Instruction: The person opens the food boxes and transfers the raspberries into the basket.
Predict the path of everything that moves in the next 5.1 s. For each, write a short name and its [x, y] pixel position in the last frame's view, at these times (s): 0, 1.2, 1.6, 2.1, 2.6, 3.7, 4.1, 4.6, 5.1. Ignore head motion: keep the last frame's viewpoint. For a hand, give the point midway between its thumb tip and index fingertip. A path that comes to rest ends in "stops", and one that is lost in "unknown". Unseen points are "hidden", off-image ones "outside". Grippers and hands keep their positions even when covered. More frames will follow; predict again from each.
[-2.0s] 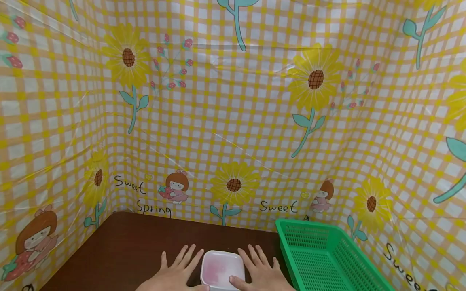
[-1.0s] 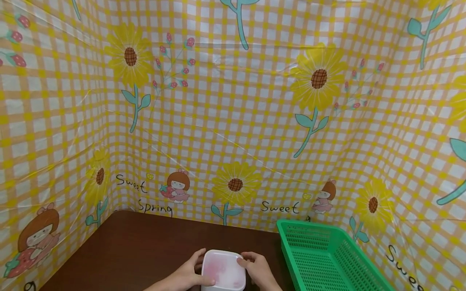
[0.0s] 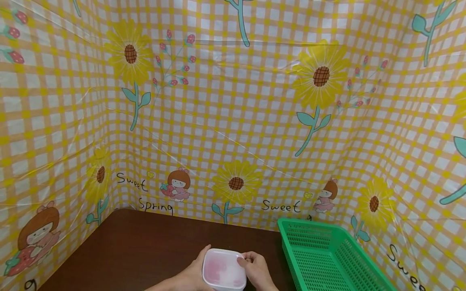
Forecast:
translucent plastic lid: [225, 269] [225, 268] [225, 267] [226, 266] [228, 266] [230, 253] [232, 235] [228, 232] [221, 242]
right hand: [251, 256] [253, 253] [253, 250] [254, 248] [255, 248] [256, 235] [256, 223] [249, 224] [250, 239]

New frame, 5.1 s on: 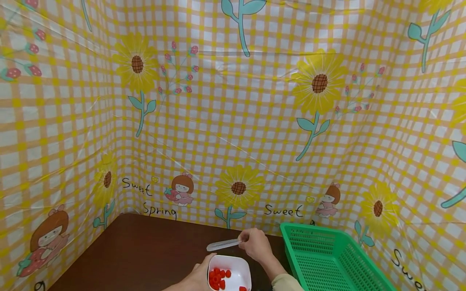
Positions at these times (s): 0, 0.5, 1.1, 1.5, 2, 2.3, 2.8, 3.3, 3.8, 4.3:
right hand: [252, 242] [255, 249] [256, 256] [256, 255] [253, 245] [250, 243] [246, 245] [234, 252] [225, 260] [224, 263]

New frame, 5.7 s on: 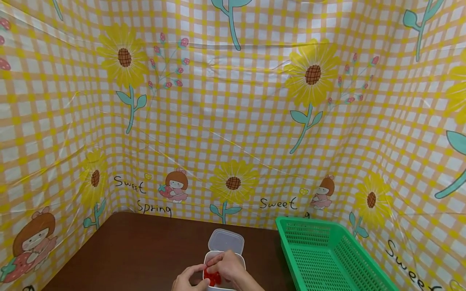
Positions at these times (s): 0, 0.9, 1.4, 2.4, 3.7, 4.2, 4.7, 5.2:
red raspberry: hidden hidden hidden [208, 264] [233, 230] [260, 219] [285, 224] [296, 231]
right hand: [219, 267] [219, 266] [221, 266] [223, 262] [247, 228] [273, 216] [303, 221] [314, 227]

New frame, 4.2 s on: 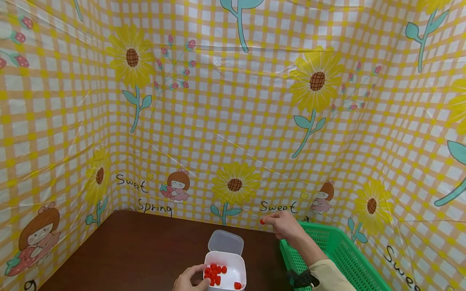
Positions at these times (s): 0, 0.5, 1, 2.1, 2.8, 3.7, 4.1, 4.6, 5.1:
red raspberry: [262, 221] [286, 226] [297, 234] [308, 254] [304, 259] stops
right hand: [274, 218] [303, 224] [314, 230] [321, 249] [314, 240] [275, 228] [260, 236] [243, 248] [234, 257]

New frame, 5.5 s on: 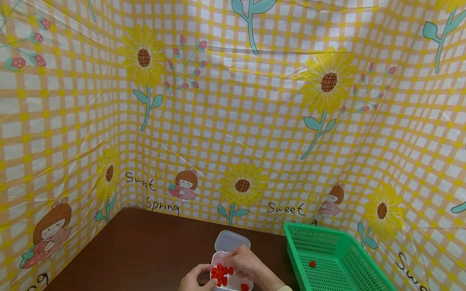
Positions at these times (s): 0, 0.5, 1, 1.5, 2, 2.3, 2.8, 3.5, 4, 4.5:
right hand: [235, 262] [229, 267] [227, 266] [227, 267] [228, 270] [229, 272] [228, 273] [229, 273] [229, 271] [233, 264]

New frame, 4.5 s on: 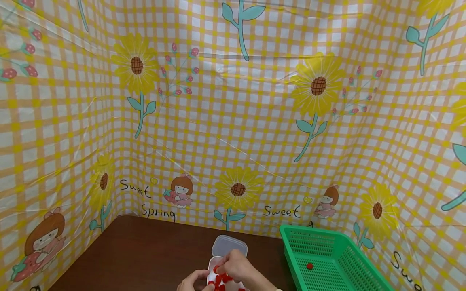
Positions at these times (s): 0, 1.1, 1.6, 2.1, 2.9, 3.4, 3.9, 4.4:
red raspberry: [216, 269] [241, 246] [262, 238] [283, 236] [308, 246] [317, 257] [319, 267] [320, 268]
right hand: [230, 269] [253, 246] [274, 236] [296, 234] [326, 243] [331, 255] [336, 265] [336, 266]

